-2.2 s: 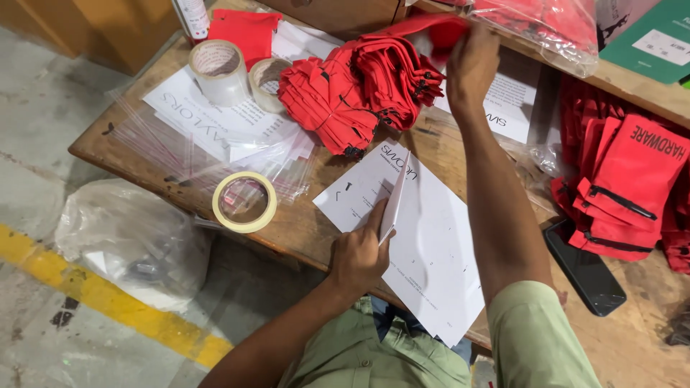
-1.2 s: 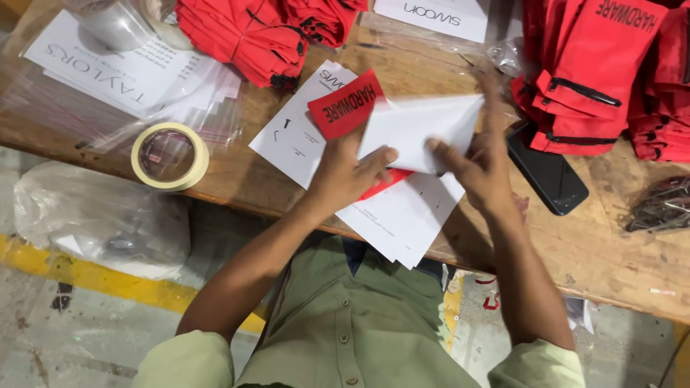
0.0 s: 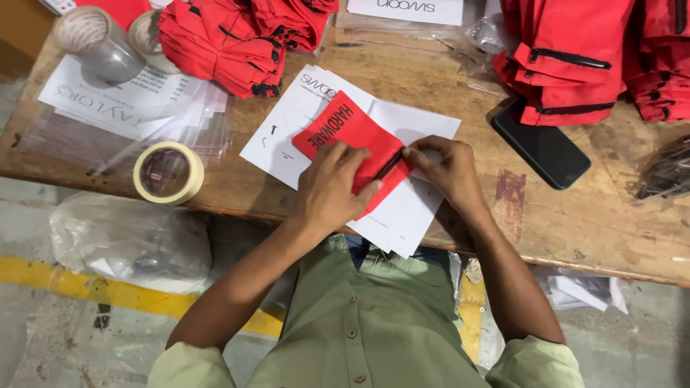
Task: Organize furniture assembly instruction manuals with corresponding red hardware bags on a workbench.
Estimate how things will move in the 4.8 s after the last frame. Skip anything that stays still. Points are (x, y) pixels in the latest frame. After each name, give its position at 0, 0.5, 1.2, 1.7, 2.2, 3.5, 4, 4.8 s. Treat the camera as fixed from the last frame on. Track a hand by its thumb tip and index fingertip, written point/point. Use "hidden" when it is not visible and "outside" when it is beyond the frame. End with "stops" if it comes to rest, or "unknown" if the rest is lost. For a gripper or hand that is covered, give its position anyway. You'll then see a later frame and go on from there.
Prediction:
red HARDWARE zip pouch: (354, 145) (331, 139) (343, 128) (318, 126) (329, 117) (318, 133) (352, 123) (342, 122)
folded white instruction sheets: (415, 131) (423, 181) (423, 183) (397, 186) (395, 185) (400, 181) (410, 175) (403, 179)
left hand: (375, 182)/(365, 155) (368, 164)/(360, 166) (378, 157)/(374, 156) (376, 137)/(370, 139) (387, 133)/(386, 129) (375, 159)/(366, 138) (367, 179)/(371, 160) (367, 176)/(371, 161)
right hand: (412, 149)/(412, 147) (419, 203)/(421, 189) (413, 205)/(410, 190) (392, 213)/(381, 200) (392, 223)/(379, 202) (391, 201)/(384, 190) (401, 191)/(390, 182) (406, 215)/(397, 176)

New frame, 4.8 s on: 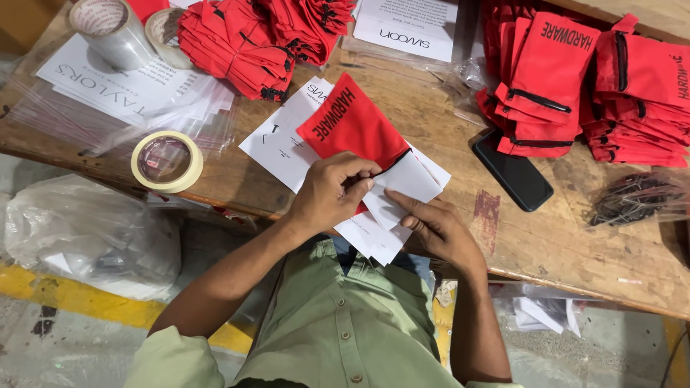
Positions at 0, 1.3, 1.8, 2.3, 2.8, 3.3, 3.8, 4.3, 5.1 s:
red HARDWARE zip pouch: (351, 131) (346, 160) (579, 55) stops
Swoon coffee table assembly sheet: (340, 170) (340, 170) (340, 170) (340, 170) (348, 159) (347, 161) (341, 129) stops
Swoon wood care text sheet: (406, 26) (406, 26) (406, 26) (406, 26) (406, 26) (406, 26) (399, 18) (402, 19) (413, 12)
left hand: (371, 181)/(375, 168) (377, 214)/(377, 206) (373, 214)/(378, 202) (368, 274)/(393, 211) (368, 215)/(381, 197) (337, 179)/(337, 146) (338, 168)/(337, 140) (339, 166)/(340, 143) (342, 169)/(352, 151)
right hand: (400, 224)/(395, 187) (398, 164)/(398, 151) (586, 98)/(612, 93) (409, 171)/(418, 148) (424, 167)/(433, 163) (466, 194)/(481, 176) (417, 55)/(417, 24) (422, 43)/(416, 34) (422, 63)/(429, 59)

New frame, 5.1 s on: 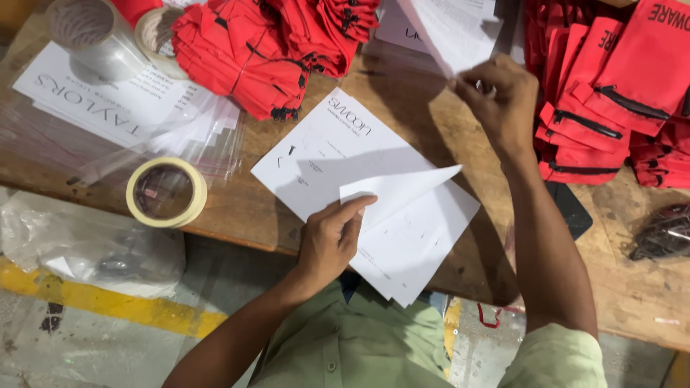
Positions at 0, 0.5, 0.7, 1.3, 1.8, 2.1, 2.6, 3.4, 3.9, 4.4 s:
Swoon coffee table assembly sheet: (361, 183) (315, 176) (337, 178) (391, 251) (403, 251) (451, 247) (403, 254) (396, 251) (394, 241) (399, 227)
Swoon wood care text sheet: (453, 32) (409, 216) (439, 255) hidden hidden hidden hidden hidden hidden hidden
left hand: (359, 212)/(371, 193) (354, 228)/(361, 209) (336, 221)/(325, 188) (417, 300)/(440, 287) (435, 322)/(442, 309) (410, 290)/(407, 269) (354, 177)/(369, 126) (356, 179)/(375, 138) (350, 165)/(360, 121) (345, 160)/(356, 122)
right hand: (454, 84)/(464, 80) (477, 281)/(468, 271) (508, 297)/(502, 286) (471, 263)/(473, 250) (484, 249)/(504, 225) (489, 253)/(556, 226) (493, 240)/(528, 208) (500, 235)/(513, 213) (473, 267)/(521, 231) (445, 312)/(494, 258)

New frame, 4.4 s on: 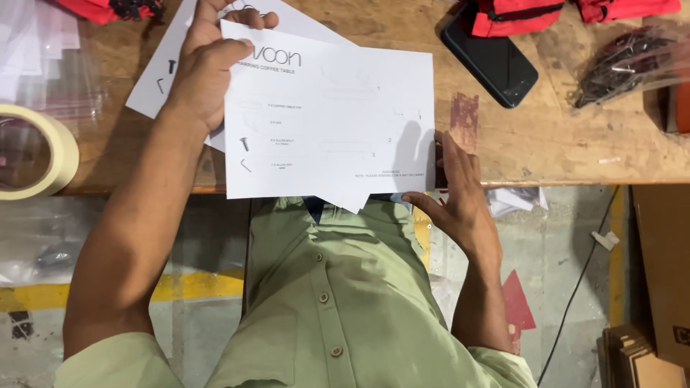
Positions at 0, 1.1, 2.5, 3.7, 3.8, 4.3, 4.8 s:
Swoon coffee table assembly sheet: (329, 116) (342, 57) (292, 76) (299, 84) stops
left hand: (250, 51)/outside (229, 34)/outside (225, 6)/outside (233, 29)/outside stops
right hand: (402, 202)/(441, 132) (378, 85)/(383, 62) (330, 150)/(286, 115) (268, 24)/outside (263, 8)/outside outside (269, 9)/outside

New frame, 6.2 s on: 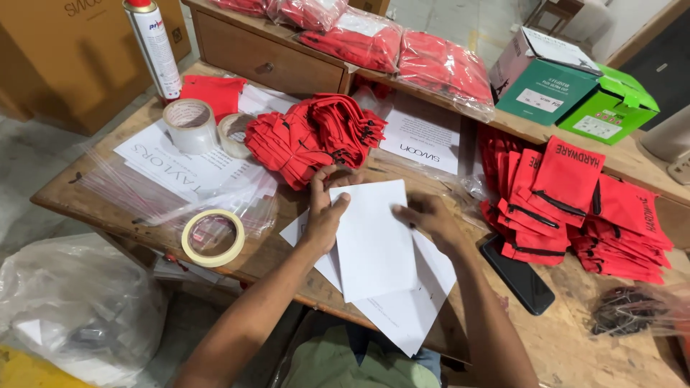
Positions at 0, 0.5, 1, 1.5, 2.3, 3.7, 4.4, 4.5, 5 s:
Swoon coffee table assembly sheet: (374, 239) (394, 227) (381, 230) stops
left hand: (351, 197)/(338, 168) (393, 291)/(399, 263) (379, 287)/(376, 269) (373, 280)/(372, 271) (372, 282)/(375, 271) (376, 280)/(383, 272) (373, 274)/(376, 268) (374, 260)/(374, 254) (367, 242)/(366, 230)
right hand: (394, 208)/(401, 197) (422, 245)/(429, 240) (403, 264)/(389, 240) (394, 269)/(379, 245) (390, 276)/(378, 248) (416, 289)/(407, 262) (416, 279)/(409, 252) (414, 277)/(410, 253) (402, 247)/(396, 226)

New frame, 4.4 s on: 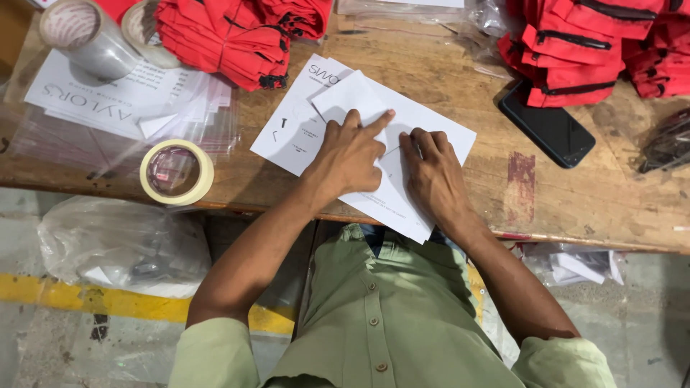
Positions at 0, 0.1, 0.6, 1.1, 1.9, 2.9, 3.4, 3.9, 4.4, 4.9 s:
Swoon coffee table assembly sheet: (364, 119) (362, 118) (366, 116) (370, 116) (379, 116) (360, 103) (332, 129) (466, 124) (438, 132) (420, 133)
red HARDWARE zip pouch: hidden hidden hidden hidden hidden outside (388, 158) (331, 157) (330, 153) (348, 152)
left hand: (365, 171)/(369, 161) (365, 153)/(365, 145) (354, 132)/(350, 117) (355, 134)/(350, 112) (367, 108)/(368, 84) (335, 96)/(324, 88) (296, 135)/(289, 130) (412, 151)/(399, 110) (390, 154)/(398, 141) (397, 152)/(404, 145)
right hand: (418, 164)/(404, 134) (415, 162)/(405, 135) (397, 128)/(385, 103) (411, 141)/(400, 131) (401, 114)/(401, 105) outside (416, 139)/(420, 115) (480, 131)/(510, 79) (448, 154)/(438, 147) (415, 150)/(407, 157)

